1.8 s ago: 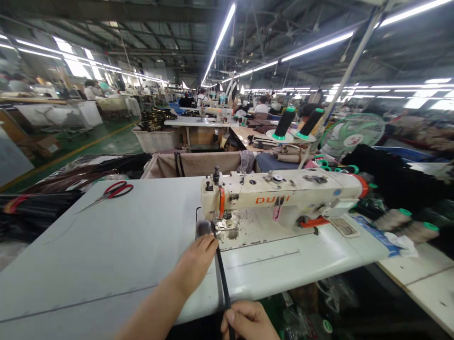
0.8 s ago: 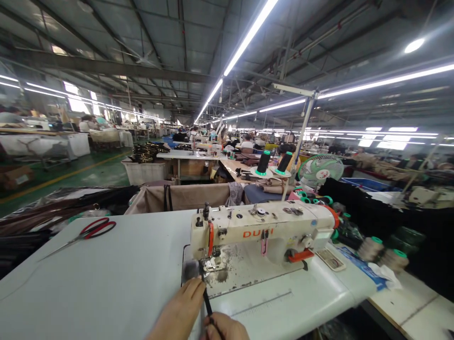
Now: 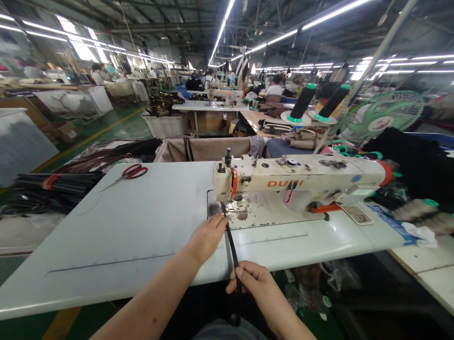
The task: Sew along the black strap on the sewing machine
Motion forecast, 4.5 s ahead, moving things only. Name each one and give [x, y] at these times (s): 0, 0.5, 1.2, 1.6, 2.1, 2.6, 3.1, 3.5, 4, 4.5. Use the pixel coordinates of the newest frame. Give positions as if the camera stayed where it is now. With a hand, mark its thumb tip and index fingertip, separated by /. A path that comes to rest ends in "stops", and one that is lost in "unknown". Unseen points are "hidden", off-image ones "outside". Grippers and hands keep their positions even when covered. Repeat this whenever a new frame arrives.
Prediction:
right hand: [233, 265]/[231, 278] [234, 276]/[231, 293] [234, 286]/[236, 302] [230, 274]/[228, 275] [235, 276]/[232, 294] [236, 277]/[233, 297] [235, 278]/[233, 300] [235, 279]/[232, 298] [233, 292]/[237, 306] [232, 275]/[230, 284]

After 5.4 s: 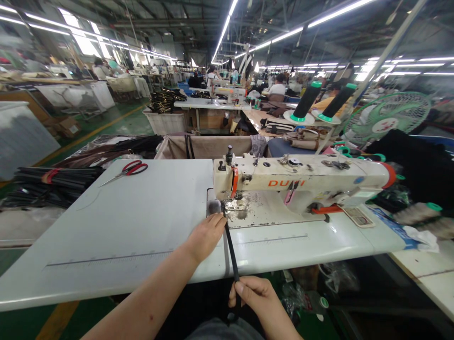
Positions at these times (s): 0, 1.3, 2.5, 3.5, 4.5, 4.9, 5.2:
right hand: [234, 281]/[230, 301] [231, 292]/[232, 306] [235, 278]/[229, 292] [234, 275]/[227, 273] [230, 270]/[226, 277] [235, 278]/[229, 295] [235, 276]/[229, 293]

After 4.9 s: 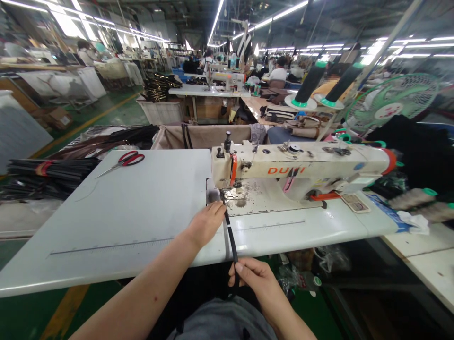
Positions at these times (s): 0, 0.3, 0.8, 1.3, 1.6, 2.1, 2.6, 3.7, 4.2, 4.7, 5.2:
right hand: [235, 261]/[230, 276] [235, 259]/[230, 275] [234, 260]/[230, 277] [235, 258]/[228, 263] [233, 266]/[232, 279] [232, 258]/[227, 265] [235, 259]/[229, 273] [233, 259]/[229, 275] [232, 262]/[231, 275] [233, 255]/[228, 260] [234, 259]/[229, 273]

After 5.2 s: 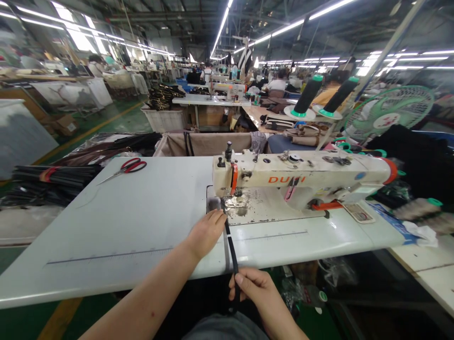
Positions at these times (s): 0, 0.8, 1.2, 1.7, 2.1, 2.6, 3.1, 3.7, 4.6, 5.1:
right hand: [234, 272]/[229, 287] [233, 273]/[230, 292] [233, 273]/[229, 287] [235, 275]/[233, 295] [227, 278]/[228, 280] [232, 270]/[227, 285] [233, 271]/[228, 288] [234, 267]/[230, 285] [228, 278]/[230, 284] [231, 265]/[227, 276]

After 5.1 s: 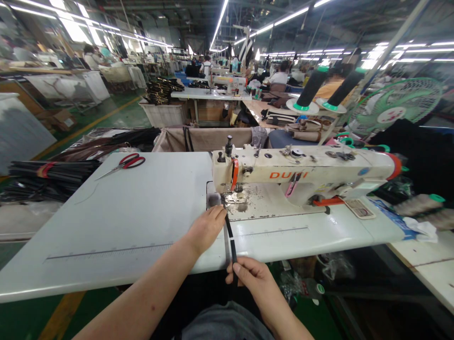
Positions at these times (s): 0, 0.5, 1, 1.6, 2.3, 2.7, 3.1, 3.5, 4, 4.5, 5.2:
right hand: [232, 261]/[227, 271] [234, 264]/[229, 280] [235, 264]/[232, 284] [234, 264]/[229, 270] [230, 268]/[225, 270] [232, 268]/[228, 284] [233, 269]/[229, 287] [235, 266]/[232, 286] [236, 264]/[231, 285] [234, 273]/[231, 286] [233, 270]/[228, 279]

